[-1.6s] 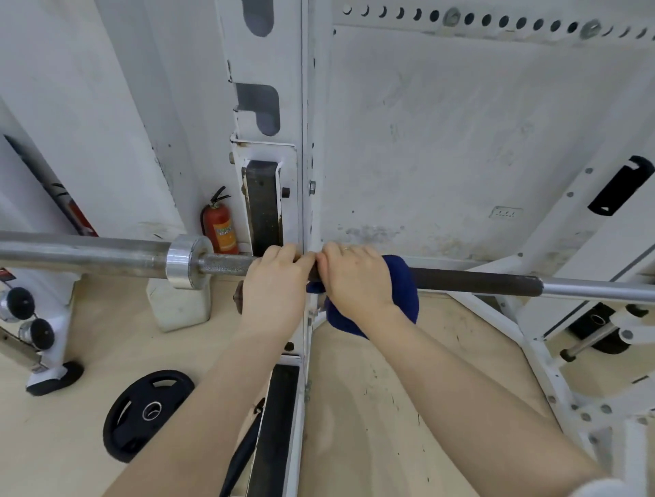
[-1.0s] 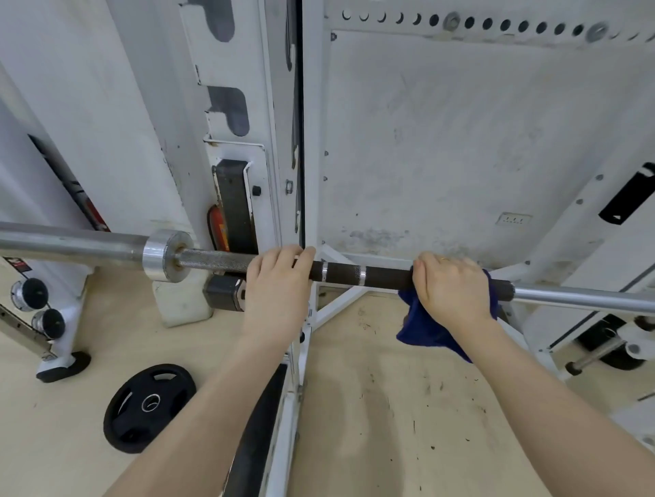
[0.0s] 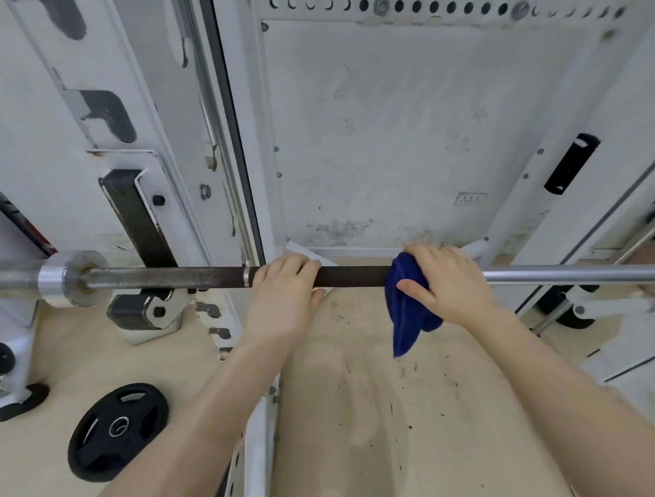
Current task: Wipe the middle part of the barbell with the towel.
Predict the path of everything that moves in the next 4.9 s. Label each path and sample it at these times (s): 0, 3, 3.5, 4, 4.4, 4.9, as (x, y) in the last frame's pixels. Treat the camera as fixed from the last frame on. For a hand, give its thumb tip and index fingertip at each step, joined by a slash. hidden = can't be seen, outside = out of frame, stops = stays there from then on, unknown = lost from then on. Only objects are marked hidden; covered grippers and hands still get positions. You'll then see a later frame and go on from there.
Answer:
blue towel: (407, 304) hidden (423, 294) (492, 322) (482, 287) (455, 308)
left hand: (319, 281)/(316, 258) (335, 290)/(333, 253) (429, 269)/(428, 250) (413, 286)/(421, 276) (421, 279)/(419, 269) (424, 276)/(422, 248)

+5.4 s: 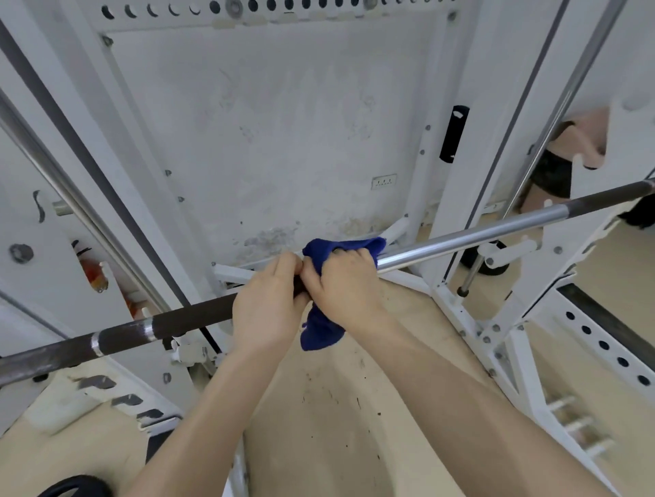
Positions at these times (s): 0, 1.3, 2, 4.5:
blue towel: (325, 289) (396, 252) (385, 248) (486, 310)
left hand: (305, 278)/(298, 272) (388, 256)/(389, 239) (315, 304)/(314, 271) (437, 260)/(421, 247)
right hand: (305, 253)/(324, 279) (384, 265)/(387, 279) (354, 252)/(367, 266) (493, 282)/(485, 268)

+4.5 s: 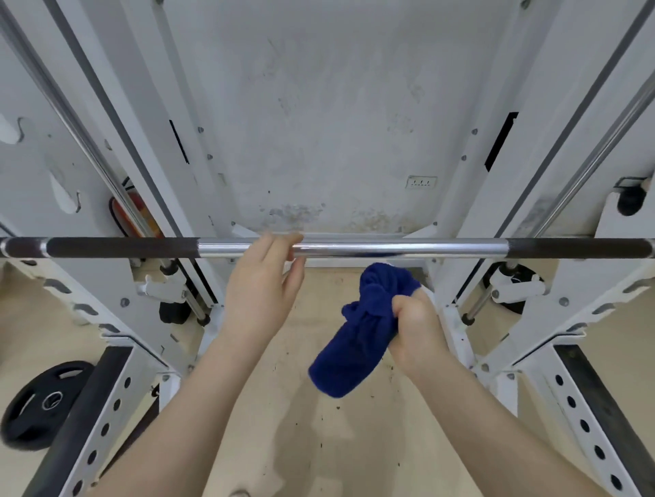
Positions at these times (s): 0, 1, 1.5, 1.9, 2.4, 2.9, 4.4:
blue towel: (364, 326) (349, 245) (369, 285) (461, 291) (445, 286) (303, 265) (549, 288)
left hand: (299, 256)/(297, 240) (276, 259)/(272, 254) (274, 261)/(271, 254) (304, 271)/(282, 231) (238, 249)/(249, 250) (213, 247)/(242, 250) (503, 251)/(498, 248)
right hand: (385, 301)/(379, 283) (328, 265)/(333, 267) (360, 234)/(372, 254) (463, 232)/(468, 248) (445, 227)/(450, 247) (282, 235)/(299, 250) (555, 243)/(542, 245)

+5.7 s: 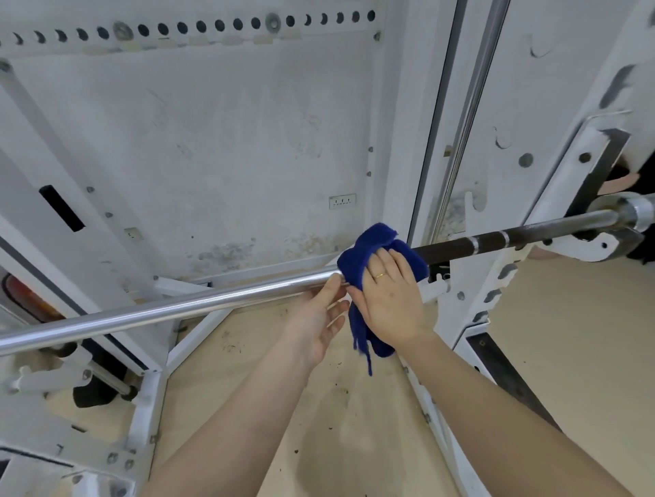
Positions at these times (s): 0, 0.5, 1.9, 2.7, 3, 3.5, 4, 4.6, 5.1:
blue towel: (370, 275) (401, 318) hidden (380, 299) (433, 288) (581, 273) (531, 261) (536, 253) (523, 285)
left hand: (339, 273)/(347, 277) (339, 272)/(346, 276) (352, 268)/(349, 270) (348, 268)/(347, 273) (352, 263)/(357, 267) (486, 252)/(480, 252) (494, 241)/(491, 244) (491, 243)/(491, 246) (467, 241)/(475, 242)
right hand: (352, 284)/(360, 266) (397, 229)/(409, 250) unknown

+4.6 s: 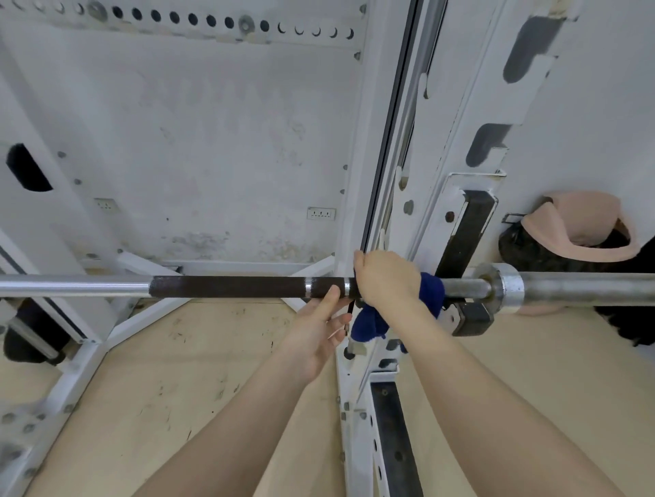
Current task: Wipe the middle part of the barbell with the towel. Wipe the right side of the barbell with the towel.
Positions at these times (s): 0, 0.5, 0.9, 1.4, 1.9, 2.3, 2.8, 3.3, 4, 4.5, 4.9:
blue towel: (394, 309) (370, 341) (375, 331) (369, 312) (517, 339) (543, 322) (525, 332) (524, 328) (535, 329) (471, 349) (486, 328)
left hand: (338, 287)/(348, 291) (312, 280)/(329, 283) (312, 279)/(330, 286) (311, 278)/(344, 292) (400, 299)/(408, 308) (426, 280)/(424, 285) (424, 281)/(423, 284) (425, 279)/(409, 288) (420, 279)/(405, 286) (419, 281)/(406, 284) (418, 281)/(410, 281)
right hand: (366, 270)/(363, 265) (387, 293)/(387, 289) (397, 275)/(395, 282) (392, 260)/(375, 282) (632, 296)/(591, 269) (612, 236)/(592, 246) (530, 270)/(513, 267) (540, 276)/(526, 262) (526, 272)/(509, 263) (482, 273)/(474, 256) (470, 243)/(467, 268)

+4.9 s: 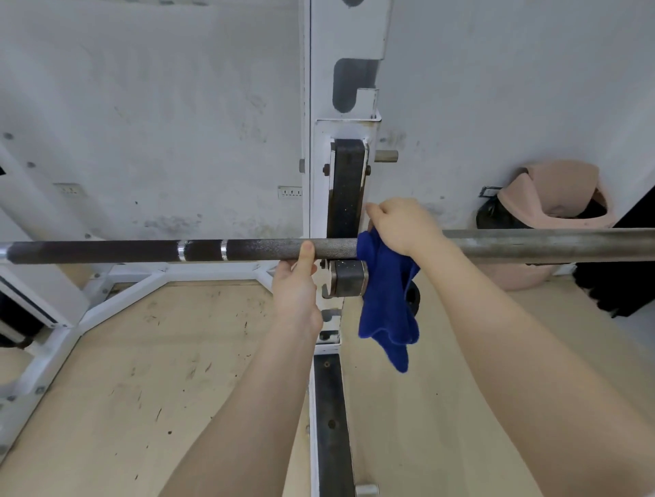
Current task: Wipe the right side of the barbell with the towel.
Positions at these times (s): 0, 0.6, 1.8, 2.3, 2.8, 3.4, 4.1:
blue towel: (388, 292) (394, 288) (427, 303) (415, 277) (417, 270) (421, 277) (418, 269)
left hand: (307, 243)/(307, 246) (304, 240)/(305, 247) (397, 264)/(394, 214) (392, 241)/(381, 212) (388, 261)/(381, 259) (394, 243)/(382, 245) (389, 236)/(388, 237)
right hand: (369, 203)/(374, 231) (429, 174)/(439, 218) (402, 233)/(389, 203) (422, 235)/(400, 223) (407, 208)/(382, 209) (416, 221)/(398, 221) (407, 217)/(393, 218)

